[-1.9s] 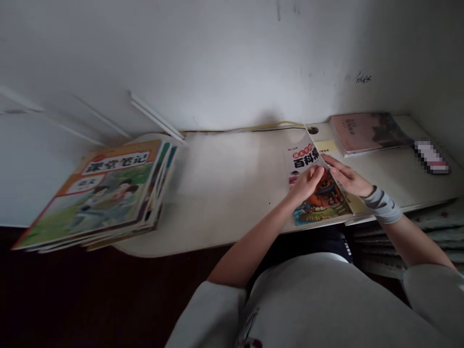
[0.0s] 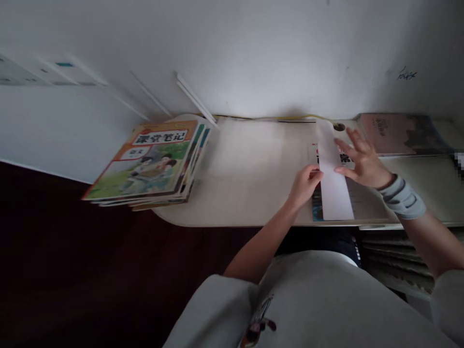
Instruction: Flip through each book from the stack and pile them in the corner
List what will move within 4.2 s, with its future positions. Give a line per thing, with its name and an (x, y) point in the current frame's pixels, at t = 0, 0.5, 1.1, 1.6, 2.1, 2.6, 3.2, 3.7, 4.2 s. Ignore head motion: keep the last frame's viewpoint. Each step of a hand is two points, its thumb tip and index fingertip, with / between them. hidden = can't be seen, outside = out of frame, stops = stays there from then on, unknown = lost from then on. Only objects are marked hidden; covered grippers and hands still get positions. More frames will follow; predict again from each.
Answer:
white illustrated encyclopedia book in clear cover: (347, 180) (330, 182) (325, 180) (330, 177) (328, 175) (321, 175) (326, 179) stops
left hand: (323, 173)/(323, 170) (289, 183)/(273, 168) (280, 187)/(274, 170) (278, 191)/(271, 172) (274, 190)/(273, 175) (276, 189)/(271, 173) (279, 190)/(272, 175) (284, 193)/(273, 175) (282, 212)/(276, 188)
right hand: (336, 166)/(336, 138) (291, 175)/(289, 162) (289, 207)/(280, 186) (301, 205)/(291, 198) (296, 206)/(291, 199) (283, 223)/(275, 217) (287, 150)/(291, 142) (283, 147)/(286, 140) (287, 138)/(291, 132)

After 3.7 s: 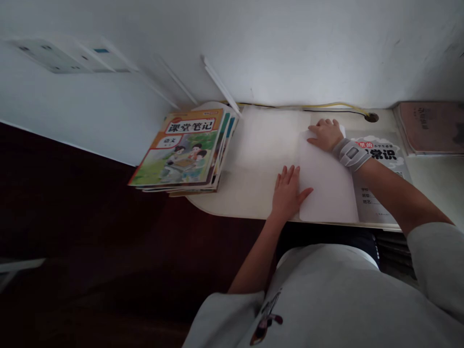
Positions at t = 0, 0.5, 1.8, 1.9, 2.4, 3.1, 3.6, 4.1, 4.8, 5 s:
white illustrated encyclopedia book in clear cover: (353, 176) (352, 177) (350, 175) (350, 175) (345, 176) (344, 180) (341, 181) (340, 180) (343, 179) (377, 182)
left hand: (309, 188)/(298, 169) (306, 207)/(301, 182) (353, 194)/(355, 182) (350, 194)/(351, 184) (344, 200)/(345, 181) (356, 226)/(351, 200) (358, 230)/(348, 203) (351, 231)/(344, 202) (270, 179)/(270, 186) (315, 132)/(341, 136)
right hand: (308, 139)/(310, 131) (313, 130)/(317, 123) (330, 145)/(332, 129) (327, 148)/(329, 130) (321, 154)/(321, 135) (301, 136)/(303, 133) (307, 137)/(306, 129) (313, 149)/(318, 133) (321, 150)/(325, 136) (383, 141)/(359, 140)

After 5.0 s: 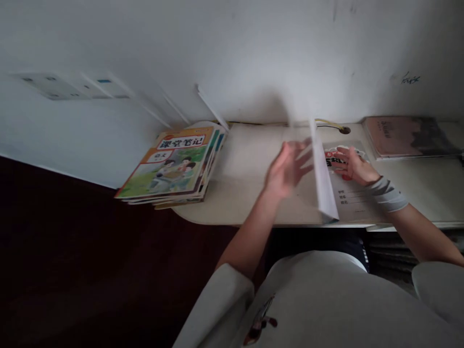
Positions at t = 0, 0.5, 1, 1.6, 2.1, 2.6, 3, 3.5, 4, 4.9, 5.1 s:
white illustrated encyclopedia book in clear cover: (347, 181) (352, 181) (342, 187) (327, 188) (326, 188) (329, 187) (330, 189) (327, 186) (324, 184) (329, 185) (329, 185)
left hand: (285, 139)/(310, 143) (369, 172)/(363, 155) (324, 160)/(309, 154) (293, 154)/(288, 160) (291, 156)/(287, 158) (289, 156)/(291, 158) (319, 166)/(319, 152) (325, 172)/(320, 160) (304, 167)/(293, 157) (287, 160)/(284, 154) (287, 159)/(287, 150)
right hand: (350, 146)/(333, 148) (387, 184)/(383, 162) (367, 199)/(369, 183) (364, 161)/(368, 168) (359, 156)/(360, 158) (361, 154)/(359, 152) (339, 152)/(340, 143) (326, 169)/(330, 159) (335, 168)/(340, 157) (359, 158)/(361, 152) (361, 155)/(361, 148)

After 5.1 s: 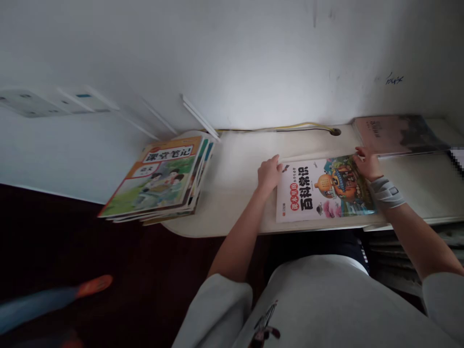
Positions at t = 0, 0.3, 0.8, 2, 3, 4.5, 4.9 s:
white illustrated encyclopedia book in clear cover: (323, 188) (324, 186) (323, 183) (325, 188) (324, 189) (334, 208) (360, 199)
left hand: (279, 165)/(279, 156) (278, 162)/(275, 153) (280, 161)/(280, 153) (308, 157)/(311, 163) (311, 159)/(312, 161) (322, 171)/(317, 177) (338, 164)/(332, 174)
right hand: (353, 156)/(353, 149) (356, 152)/(358, 144) (359, 150)/(358, 148) (336, 156)/(336, 157) (328, 155)/(328, 154) (345, 233)/(339, 229) (373, 231)/(371, 223)

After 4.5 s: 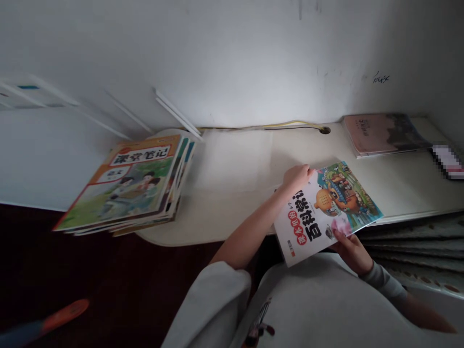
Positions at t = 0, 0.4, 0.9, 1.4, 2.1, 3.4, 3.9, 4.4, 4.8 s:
white illustrated encyclopedia book in clear cover: (325, 209) (348, 201) (387, 134) (381, 136) (379, 132) (384, 133) stops
clear plastic book cover sheet: (232, 160) (232, 160) (232, 160) (232, 160) (232, 160) (238, 160) (238, 158) (228, 107) (296, 175)
left hand: (313, 171)/(308, 177) (328, 164)/(322, 173) (378, 105)/(383, 102) (375, 120)/(374, 123) (385, 152)/(383, 136) (252, 190)/(244, 179) (213, 176)/(225, 175) (217, 182)/(239, 166) (259, 203)/(247, 188)
right hand: (336, 233)/(330, 229) (363, 230)/(361, 222) (400, 146)/(407, 142) (389, 142)/(394, 140) (402, 139)/(410, 132) (267, 194)/(268, 176) (263, 198)/(262, 172) (288, 183)/(293, 154) (352, 198)/(338, 190)

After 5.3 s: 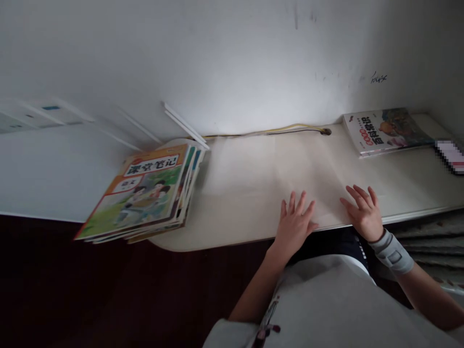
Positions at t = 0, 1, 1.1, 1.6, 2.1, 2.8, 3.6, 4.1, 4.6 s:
orange class notes book: (139, 190) (139, 190) (139, 190) (139, 190) (139, 190) (139, 190) (125, 178) (265, 185) (275, 191)
left hand: (312, 220)/(311, 203) (315, 199)/(308, 181) (319, 198)/(310, 179) (315, 205)/(309, 184) unknown
right hand: (348, 207)/(339, 201) (320, 191)/(321, 172) (319, 189)/(321, 169) (327, 195)/(329, 179) (376, 159)/(375, 163) (340, 180)/(336, 174) (329, 199)/(325, 182) stops

